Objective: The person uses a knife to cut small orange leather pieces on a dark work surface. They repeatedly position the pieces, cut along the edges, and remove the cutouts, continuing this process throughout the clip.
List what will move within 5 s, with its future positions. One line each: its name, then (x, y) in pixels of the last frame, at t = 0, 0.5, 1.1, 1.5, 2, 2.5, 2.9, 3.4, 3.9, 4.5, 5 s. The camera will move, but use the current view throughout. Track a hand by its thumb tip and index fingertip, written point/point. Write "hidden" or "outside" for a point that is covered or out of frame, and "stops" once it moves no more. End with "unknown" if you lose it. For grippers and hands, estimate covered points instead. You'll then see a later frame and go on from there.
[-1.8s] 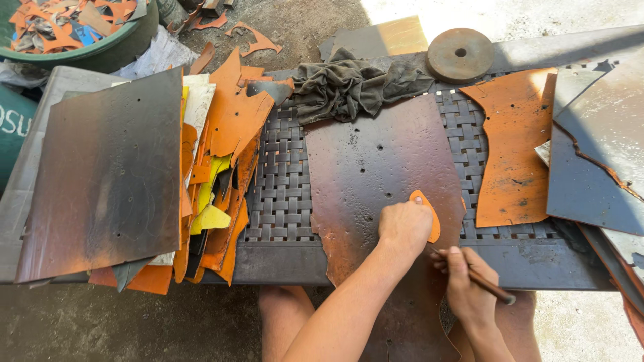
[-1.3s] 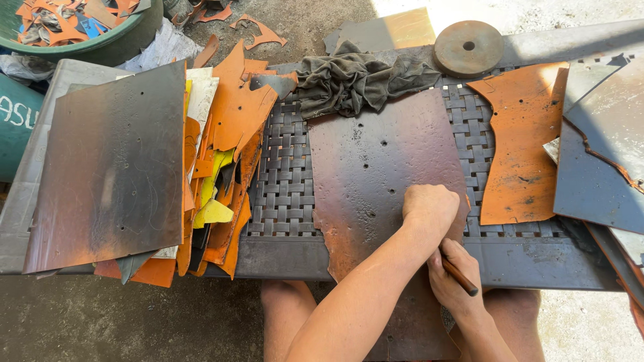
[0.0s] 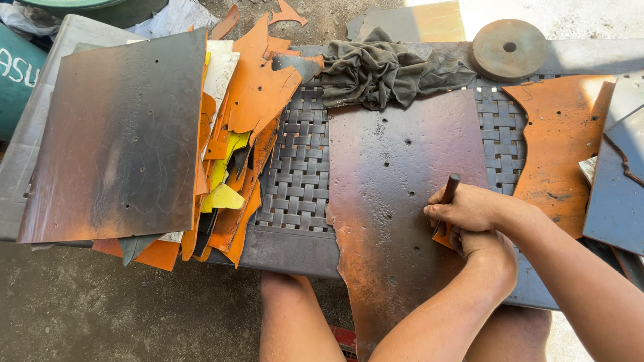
small curved orange template piece: (443, 236) (445, 238) (446, 230) (446, 223) (411, 266) (421, 274) (447, 243) (483, 219) stops
brown-handled pointed scribing knife: (447, 199) (441, 197) (444, 165) (493, 167) (492, 279) (523, 285) (519, 280) (500, 266) stops
left hand: (487, 257)/(478, 249) (483, 254)/(474, 245) (479, 255)/(468, 244) (480, 247)/(473, 239) (413, 296)/(389, 258) (398, 281)/(401, 256) (442, 276)/(429, 238) (470, 251)/(463, 207) (468, 250)/(467, 213) (463, 248)/(467, 214) (457, 244)/(466, 214)
right hand: (426, 211)/(430, 220) (415, 199)/(432, 204) (422, 169)/(439, 188) (470, 157)/(467, 178) (477, 252)/(479, 247) (515, 260)/(508, 253) (496, 260)/(502, 245) (479, 255)/(486, 237) stops

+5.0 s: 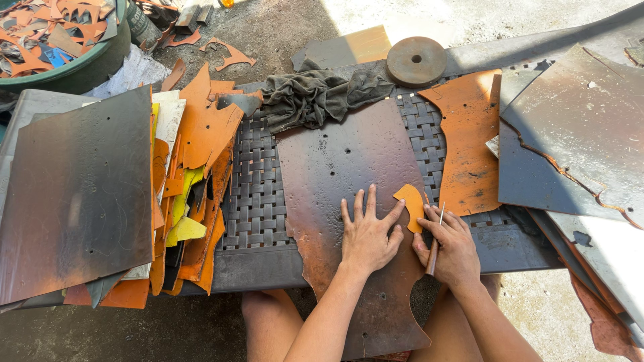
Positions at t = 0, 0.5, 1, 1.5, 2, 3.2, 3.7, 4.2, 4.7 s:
brown-handled pointed scribing knife: (436, 241) (435, 243) (434, 242) (435, 242) (434, 243) (422, 190) (419, 188) (418, 189) (451, 215)
left hand: (399, 229)/(403, 201) (401, 230)/(403, 202) (400, 227)/(403, 201) (402, 227)/(402, 200) (413, 226)/(413, 209) (401, 233)/(414, 211) (404, 233)/(415, 214) (403, 234)/(414, 220) (398, 232)/(412, 208)
right hand: (415, 238)/(421, 221) (415, 239)/(421, 221) (415, 237)/(421, 220) (415, 238)/(421, 221) (418, 243)/(422, 219) (399, 194)/(413, 180) (397, 195)/(413, 181) (395, 198)/(411, 180) (422, 218)/(428, 203)

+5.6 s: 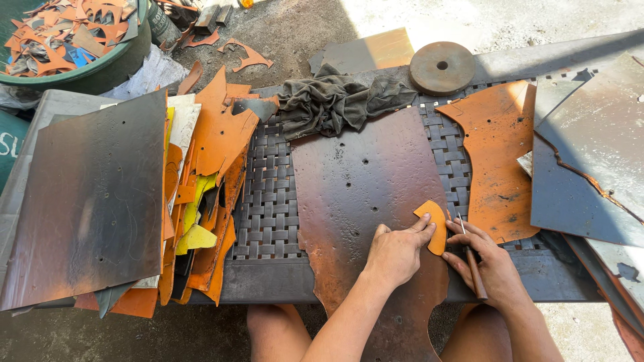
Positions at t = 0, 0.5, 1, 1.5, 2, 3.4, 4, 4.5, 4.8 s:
small curved orange template piece: (437, 223) (436, 215) (435, 213) (433, 214) (437, 214) hidden (430, 205) (437, 242) (437, 245)
brown-handled pointed scribing knife: (471, 258) (489, 198) (431, 173) (467, 166) (465, 176) (458, 302) (516, 293) (443, 204) (438, 206)
left hand: (411, 245)/(431, 226) (437, 241)/(432, 236) (445, 251)/(446, 253) (441, 252)/(438, 250) (439, 248)/(437, 246) (438, 234)/(439, 235) (444, 235)/(445, 232) (454, 254)/(454, 247) (448, 248)/(453, 242)
right hand: (446, 259)/(451, 242) (462, 184)/(450, 193) (408, 176)/(422, 193) (440, 161)/(445, 181) (440, 170)/(442, 189) (440, 277)/(441, 266) (492, 261)/(484, 256) (415, 209)/(429, 226) (417, 214)/(429, 227)

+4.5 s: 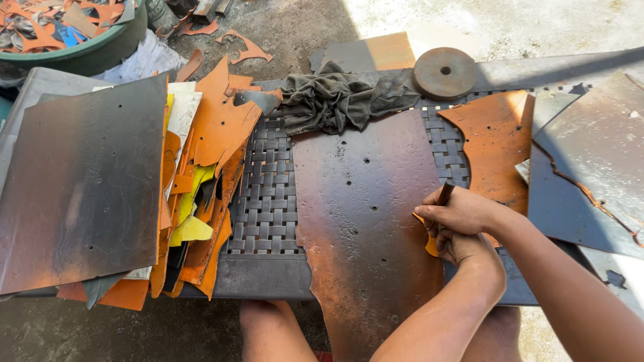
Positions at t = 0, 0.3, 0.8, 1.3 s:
brown-handled pointed scribing knife: (442, 204) (436, 206) (435, 206) (426, 192)
right hand: (414, 208)/(427, 225) (415, 213)/(426, 227) (412, 214)/(424, 229) (398, 195)/(414, 202)

